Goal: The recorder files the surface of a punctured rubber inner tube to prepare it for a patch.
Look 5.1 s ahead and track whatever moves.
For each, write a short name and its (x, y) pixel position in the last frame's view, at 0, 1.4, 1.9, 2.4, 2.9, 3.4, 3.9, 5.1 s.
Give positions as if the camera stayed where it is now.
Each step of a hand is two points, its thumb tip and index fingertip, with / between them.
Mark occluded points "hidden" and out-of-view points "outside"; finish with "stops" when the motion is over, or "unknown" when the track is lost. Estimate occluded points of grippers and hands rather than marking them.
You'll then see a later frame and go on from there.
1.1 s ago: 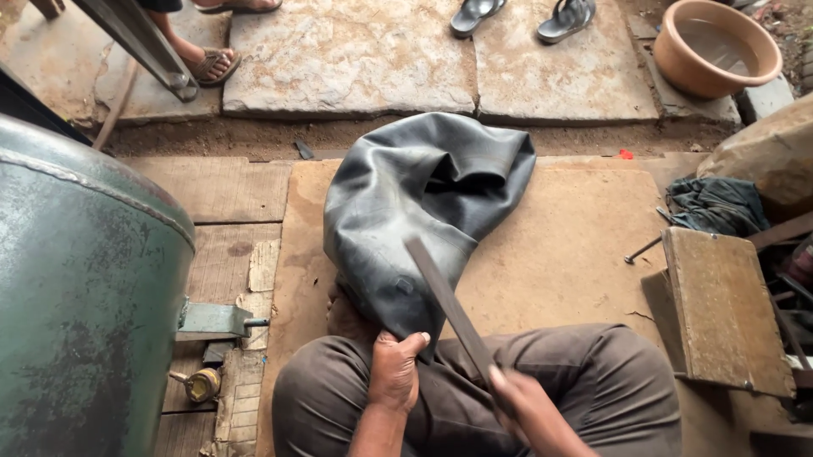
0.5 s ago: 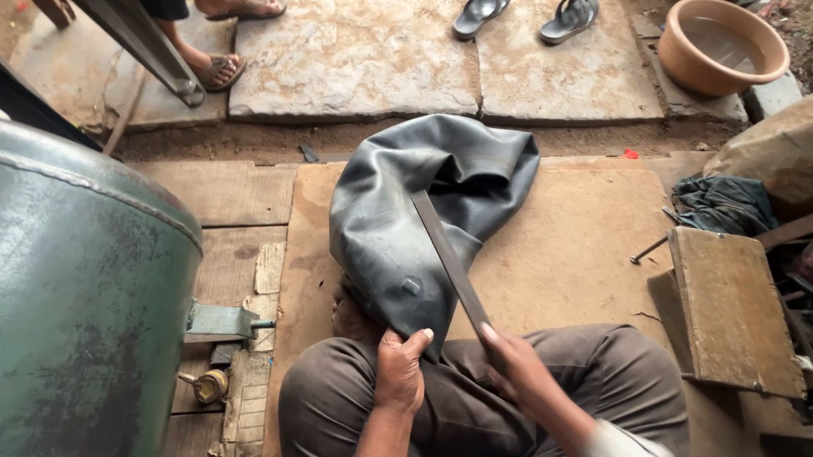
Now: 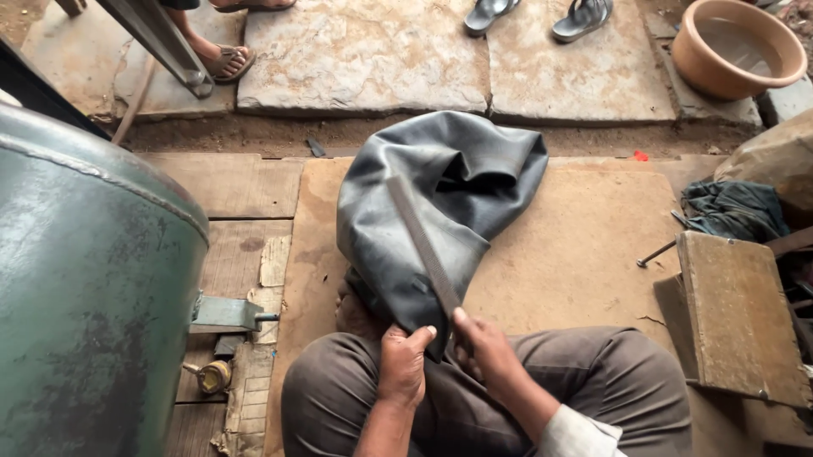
long flat metal file: (426, 254) (458, 258) (433, 266) (445, 302) (453, 327) (447, 263) (425, 262) (426, 286)
right hand: (462, 318)/(461, 344) (481, 321)/(480, 346) (465, 326)/(458, 345) unknown

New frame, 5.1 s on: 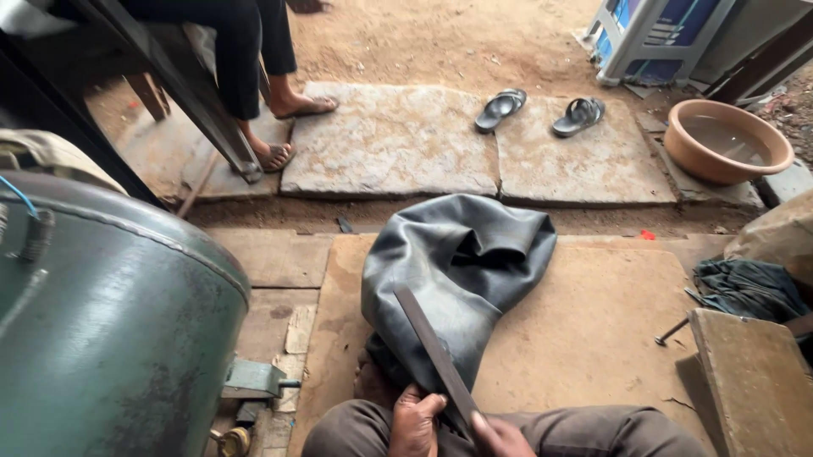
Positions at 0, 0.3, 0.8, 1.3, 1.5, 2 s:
long flat metal file: (438, 358) (468, 322) (456, 356) (455, 344) stops
right hand: (474, 407)/(468, 427) (495, 386)/(492, 412) (496, 410)/(495, 436) (496, 402)/(496, 430) (497, 404)/(497, 432) (490, 397)/(490, 430)

